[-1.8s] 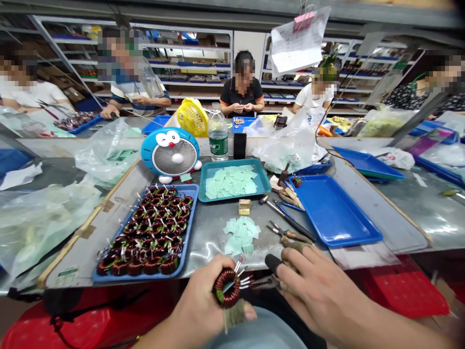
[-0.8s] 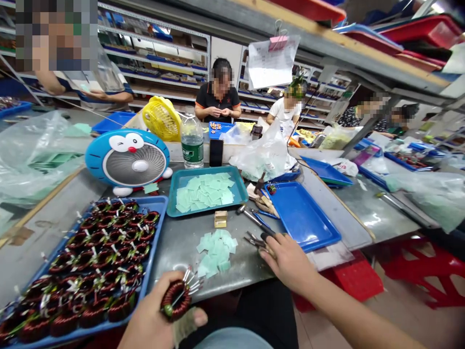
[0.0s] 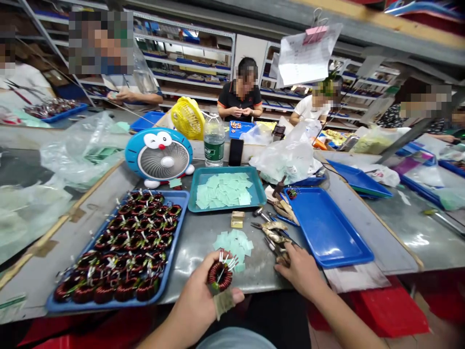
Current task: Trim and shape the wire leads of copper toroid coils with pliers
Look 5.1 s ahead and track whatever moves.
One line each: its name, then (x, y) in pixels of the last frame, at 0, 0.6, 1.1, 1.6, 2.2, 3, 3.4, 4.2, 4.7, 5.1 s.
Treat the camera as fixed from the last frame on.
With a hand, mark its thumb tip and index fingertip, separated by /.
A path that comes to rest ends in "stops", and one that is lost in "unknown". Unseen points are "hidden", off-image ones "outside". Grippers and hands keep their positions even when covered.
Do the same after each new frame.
copper toroid coil: (220, 276) (224, 276) (223, 284) (225, 290) (225, 297) (219, 296) (222, 306) (219, 328) (216, 329) outside
flat-nose pliers with taped handles: (280, 254) (267, 288) (265, 295) (266, 301) (264, 303) (266, 300) (268, 310) (282, 310) (282, 312) (283, 327)
left hand: (241, 291)/(229, 262) (246, 297)/(235, 265) (245, 296)/(234, 281) (249, 297)/(237, 287) (248, 303)/(234, 298) (244, 312)/(227, 290) (243, 314)/(230, 305) outside/(227, 330) outside/(225, 333) outside
right hand: (281, 268)/(282, 255) (266, 317)/(258, 291) (263, 323)/(257, 304) (264, 319)/(260, 302) (265, 321)/(259, 309) (262, 326)/(259, 295) (261, 339)/(257, 322) (290, 337)/(285, 323) (297, 346)/(287, 330) outside/(295, 348)

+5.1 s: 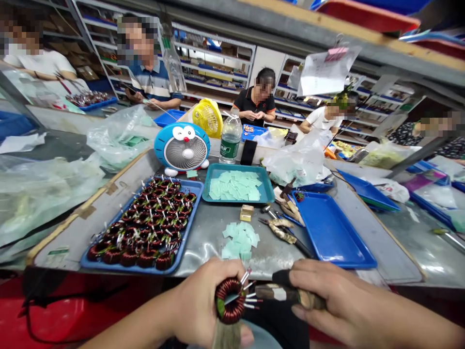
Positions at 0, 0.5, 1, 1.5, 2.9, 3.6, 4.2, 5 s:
copper toroid coil: (230, 300) (226, 307) (229, 305) (229, 303) (234, 293) (234, 293) (237, 303) (230, 287)
flat-nose pliers with taped handles: (289, 295) (296, 302) (289, 308) (286, 304) (288, 292) (284, 291) (290, 303) (287, 285)
left hand: outside/(238, 303) outside/(234, 310) (247, 345)/(235, 308) (248, 346)/(237, 305) (242, 343)/(243, 293) (240, 343)/(244, 290) (239, 348)/(244, 304) outside/(239, 284)
right hand: (302, 314)/(299, 311) (299, 321)/(299, 320) (298, 318)/(305, 324) (298, 311)/(303, 319) (297, 325)/(295, 311) (295, 321)/(290, 308) (298, 330)/(298, 320) (297, 306)/(298, 299)

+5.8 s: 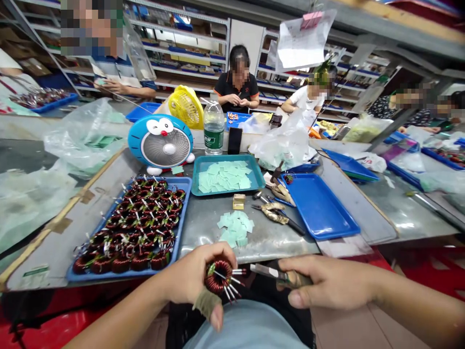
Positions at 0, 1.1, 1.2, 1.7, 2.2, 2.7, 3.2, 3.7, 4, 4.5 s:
copper toroid coil: (219, 275) (212, 288) (213, 289) (215, 294) (214, 269) (221, 276) (222, 278) (227, 282) (231, 285) (238, 302)
flat-nose pliers with taped handles: (282, 277) (262, 300) (264, 302) (264, 306) (264, 287) (273, 291) (279, 283) (270, 274) (272, 276) (280, 292)
left hand: outside/(230, 271) (202, 324)/(222, 295) (200, 323)/(222, 297) (207, 311)/(221, 294) (233, 286)/(228, 263) (239, 289)/(234, 272) (243, 291)/(236, 275) (252, 317)/(240, 284) (255, 322)/(244, 288) (270, 334)/(252, 300)
right hand: (294, 308)/(288, 296) (267, 332)/(272, 319) (269, 335)/(270, 321) (275, 327)/(271, 313) (263, 310)/(268, 305) (271, 309)/(276, 303) (278, 297)/(282, 297) (281, 270)/(270, 266) (284, 273)/(268, 265) (291, 290)/(281, 290)

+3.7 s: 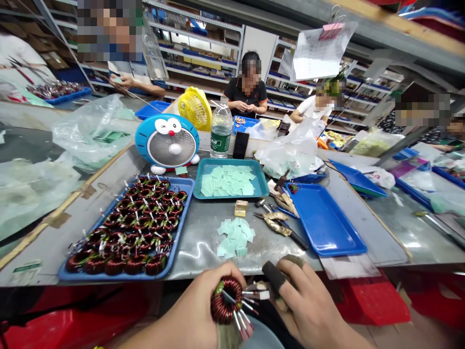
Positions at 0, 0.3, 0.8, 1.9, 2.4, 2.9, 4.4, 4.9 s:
copper toroid coil: (226, 300) (230, 304) (237, 326) (230, 306) (235, 285) (235, 298) (236, 252) (233, 246)
flat-nose pliers with taped handles: (272, 294) (274, 295) (281, 315) (286, 302) (276, 303) (277, 305) (265, 256) (288, 258)
left hand: (252, 345)/(240, 303) outside/(244, 308) outside/(253, 325) (258, 340)/(246, 306) (248, 296)/(249, 271) (255, 314)/(250, 284) (230, 251)/(245, 237) (235, 249)/(242, 237)
right hand: (285, 290)/(273, 285) (287, 293)/(270, 283) (294, 314)/(283, 313) (282, 312)/(274, 286) (274, 320)/(275, 314) (276, 318)/(272, 310) (254, 261)/(248, 242) (274, 264)/(271, 251)

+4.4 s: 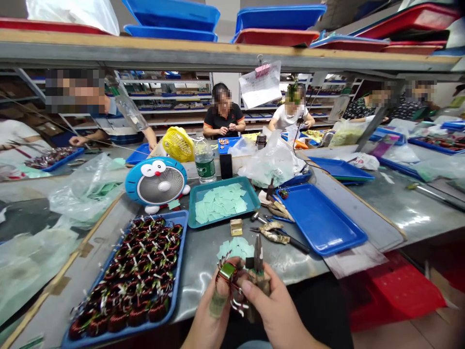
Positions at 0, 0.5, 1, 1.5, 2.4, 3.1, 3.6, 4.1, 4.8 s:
copper toroid coil: (228, 277) (225, 271) (238, 284) (244, 304) hidden (223, 306) (225, 298) (221, 297) (226, 290)
flat-nose pliers with taped handles: (258, 274) (281, 270) (265, 279) (272, 291) hidden (277, 294) (267, 315) (262, 318) (263, 306)
left hand: (220, 279)/(237, 259) (225, 275)/(234, 260) (245, 289)/(247, 287) (250, 319)/(245, 320) unknown
right hand: (246, 282)/(242, 264) (268, 280)/(265, 266) (272, 285)/(263, 282) (284, 303)/(276, 302) unknown

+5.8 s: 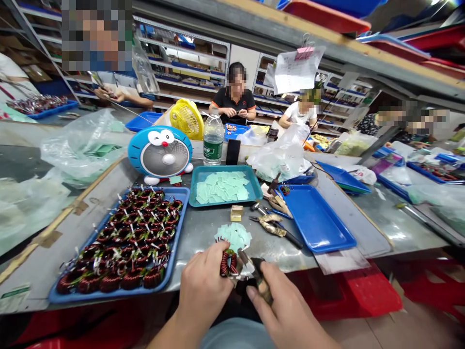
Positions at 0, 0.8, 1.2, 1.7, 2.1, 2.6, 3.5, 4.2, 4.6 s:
copper toroid coil: (228, 264) (219, 266) (224, 268) (219, 272) (226, 289) (227, 304) (226, 287) (226, 281) (231, 297)
flat-nose pliers with taped handles: (256, 275) (250, 273) (252, 279) (255, 273) (270, 293) (267, 304) (264, 289) (258, 287) (271, 299)
left hand: (226, 259)/(229, 247) (232, 269)/(225, 257) (215, 273)/(223, 251) (238, 275)/(228, 267) (246, 296)/(236, 284) (249, 328)/(239, 305) (243, 305)/(232, 282) (239, 292)/(232, 281) (249, 313)/(238, 298)
right hand: (257, 289)/(256, 285) (251, 286)/(248, 276) (253, 290)/(251, 289) (265, 283)/(258, 279) (273, 303)/(272, 303) (262, 332)/(262, 322) (271, 299)/(265, 290) (268, 297)/(260, 292) (269, 312)/(273, 312)

